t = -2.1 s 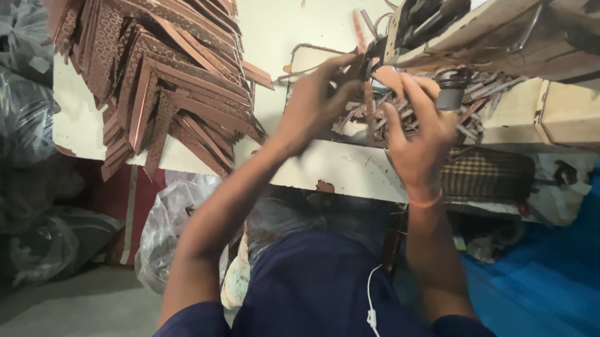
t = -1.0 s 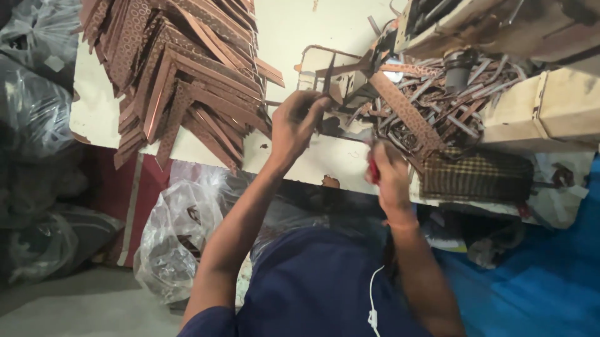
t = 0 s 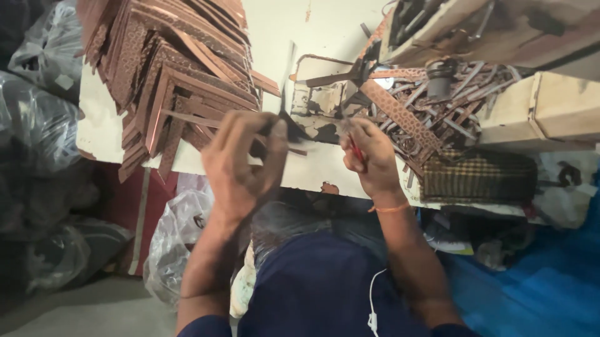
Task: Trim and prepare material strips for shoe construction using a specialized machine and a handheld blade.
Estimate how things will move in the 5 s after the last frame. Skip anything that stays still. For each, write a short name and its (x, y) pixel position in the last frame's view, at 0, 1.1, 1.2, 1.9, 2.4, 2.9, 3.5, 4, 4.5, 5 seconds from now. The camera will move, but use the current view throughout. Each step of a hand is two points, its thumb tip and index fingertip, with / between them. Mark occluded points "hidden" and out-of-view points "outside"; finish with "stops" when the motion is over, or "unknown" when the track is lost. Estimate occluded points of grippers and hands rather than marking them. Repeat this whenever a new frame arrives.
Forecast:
red thread snips: (353, 145) (348, 151) (348, 151) (348, 151) (348, 151) (347, 146) (347, 142) (349, 170) (346, 182) (350, 182)
brown V-shaped sandal strap: (366, 81) (355, 64) (355, 60) (362, 51) (345, 43) (350, 61) stops
thin brown trim strip: hidden hidden hidden hidden hidden (376, 152) (341, 163) (348, 159) stops
left hand: (282, 122)/(278, 122) (357, 99)/(358, 71) (358, 98)/(356, 66) (357, 57)/(365, 68) (330, 37)/(338, 55) (358, 150)/(382, 129) (331, 161)/(328, 160) (330, 166)/(326, 164) (325, 170)/(325, 167) (324, 171)/(325, 167)
right hand: (359, 126)/(348, 126) (383, 110)/(381, 72) (386, 110)/(384, 76) unknown

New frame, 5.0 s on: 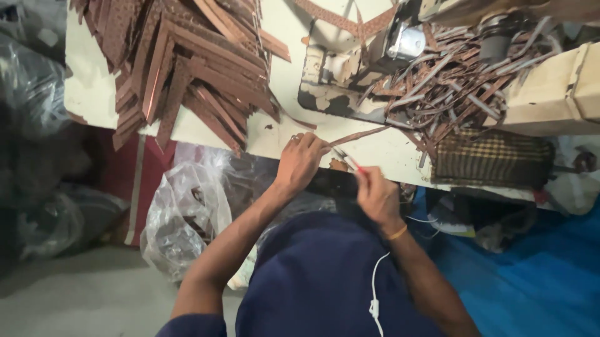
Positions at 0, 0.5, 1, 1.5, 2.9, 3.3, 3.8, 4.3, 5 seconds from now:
red thread snips: (352, 164) (381, 151) (380, 141) (393, 138) stops
brown V-shaped sandal strap: hidden hidden hidden hidden (370, 149) (364, 132) (367, 155) (378, 163) (377, 167)
thin brown trim strip: (354, 137) (349, 137) (346, 131) (326, 125) (366, 130) (355, 132) (369, 137) (383, 144) (378, 147)
left hand: (326, 151)/(327, 146) (325, 148)/(322, 145) (323, 150)/(321, 149) (316, 154)/(321, 145) (359, 146)/(362, 143) (353, 128)/(361, 122) (362, 152)/(364, 143) (369, 173)/(370, 159) (366, 174)/(368, 165)
right hand: (363, 170)/(366, 169) (381, 162)/(385, 160) (381, 138)/(382, 130) (345, 135)/(343, 129) (361, 162)/(359, 142) (363, 177)/(360, 171) (375, 167)/(375, 158) (381, 156)/(381, 147) (377, 156)/(385, 149)

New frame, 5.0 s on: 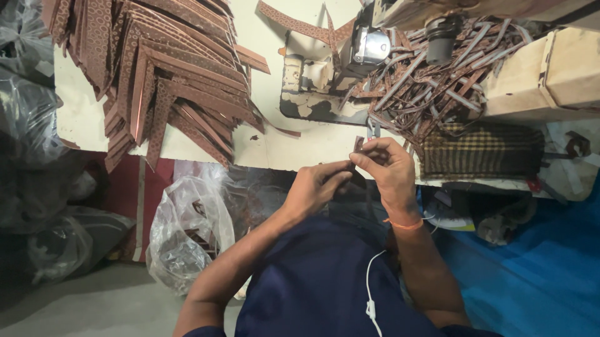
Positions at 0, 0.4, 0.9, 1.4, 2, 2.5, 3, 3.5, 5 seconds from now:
red thread snips: (373, 132) (373, 132) (373, 132) (373, 132) (373, 132) (373, 132) (373, 132) (368, 131) (333, 120)
brown V-shaped sandal strap: (332, 38) (332, 38) (332, 38) (332, 38) (332, 38) (327, 36) (321, 33) (315, 29) hidden
brown V-shaped sandal strap: (356, 168) (358, 174) (345, 162) (354, 71) (350, 44) (355, 22) (361, 28) (346, 45) (346, 45)
thin brown trim strip: (357, 148) (358, 149) (341, 131) (365, 46) (355, 37) (344, 73) (344, 73) hidden hidden
left hand: (348, 176)/(350, 167) (352, 180)/(343, 171) (338, 160)/(329, 148) (360, 73)/(344, 54) (356, 47)/(343, 34) (349, 48)/(344, 9) (344, 49)/(342, 16) (315, 65)/(298, 45) outside
right hand: (356, 158)/(363, 150) (357, 151)/(372, 143) (346, 173)/(353, 148) (369, 87)/(366, 57) (366, 50)/(369, 41) (374, 48)/(373, 28) (406, 100)/(397, 92) (371, 145)/(379, 132) (328, 125)/(336, 114)

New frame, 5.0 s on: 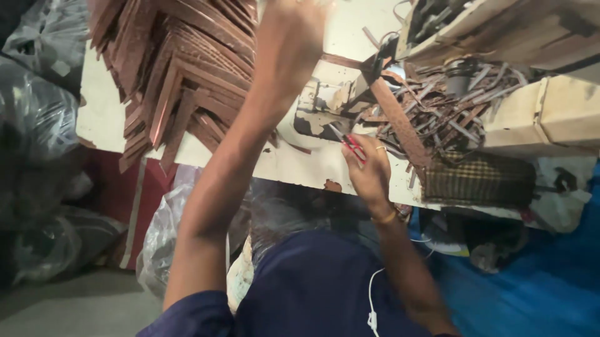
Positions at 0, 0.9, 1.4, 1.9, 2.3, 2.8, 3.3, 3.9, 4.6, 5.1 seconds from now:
red thread snips: (349, 143) (355, 146) (355, 146) (355, 146) (355, 146) (355, 146) (342, 142) (352, 179) (367, 175) (394, 156)
brown V-shaped sandal strap: (373, 77) (360, 60) (363, 48) (375, 41) (340, 42) (354, 64) stops
thin brown trim strip: hidden hidden hidden hidden hidden (359, 152) (341, 161) (357, 151) (355, 155) (350, 153)
left hand: (319, 14)/(314, 23) (364, 100)/(363, 70) (356, 77)/(358, 62) (378, 53)/(379, 65) (326, 43)/(332, 59) (356, 165)/(351, 145) (327, 172)/(330, 166) (329, 173)/(326, 170) (327, 173)/(324, 172) (325, 174)/(320, 173)
right hand: (345, 147)/(352, 138) (433, 119)/(449, 96) unknown

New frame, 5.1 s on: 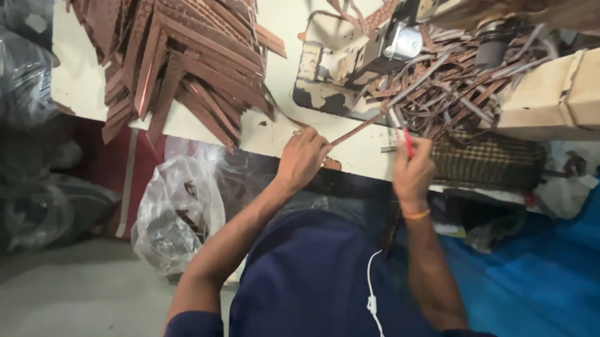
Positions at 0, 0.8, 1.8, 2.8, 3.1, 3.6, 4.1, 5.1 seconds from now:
brown V-shaped sandal strap: (178, 60) (170, 68) (351, 125) (366, 168) (369, 174) (370, 146) (397, 46) (389, 43)
thin brown trim strip: (356, 130) (349, 131) (350, 140) (373, 149) (374, 150) (378, 119) (373, 94) hidden
left hand: (329, 152)/(323, 151) (185, 76)/(165, 68) (347, 129)/(347, 120) (358, 172)/(355, 164) (364, 179)/(357, 170) (366, 143)/(359, 127) (392, 45)/(385, 36) (374, 77)/(367, 29)
right hand: (398, 144)/(406, 145) (349, 143)/(348, 136) (356, 171)/(352, 166) (372, 155)/(382, 148) (376, 145)/(392, 142) (366, 167)/(379, 141) (392, 70)/(401, 33) (432, 106)/(439, 98)

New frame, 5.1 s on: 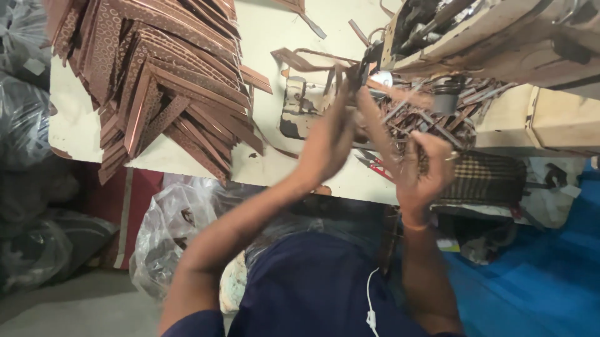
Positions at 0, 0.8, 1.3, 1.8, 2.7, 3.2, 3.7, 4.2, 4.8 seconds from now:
red thread snips: (377, 167) (334, 147) (338, 159) (352, 169) (352, 169) (352, 169) (352, 169) (342, 161) (345, 190)
brown V-shaped sandal strap: (295, 64) (297, 101) hidden hidden hidden hidden hidden hidden hidden
brown V-shaped sandal strap: (366, 89) (363, 88) (363, 88) (357, 83) (356, 59) (337, 36) (341, 66) stops
thin brown trim strip: hidden hidden hidden hidden (391, 171) (391, 171) (384, 178) (331, 169) (351, 162)
left hand: (354, 119)/(345, 78) (308, 107)/(303, 108) (317, 30)/(312, 2) (351, 115)/(355, 91) (349, 68)/(358, 74) (329, 29)/(335, 48) (376, 188)/(383, 170) (321, 173)/(315, 169) (316, 177)/(317, 173)
right hand: (410, 142)/(415, 135) (337, 121)/(327, 128) (333, 158)/(342, 142) (376, 127)/(375, 96) unknown

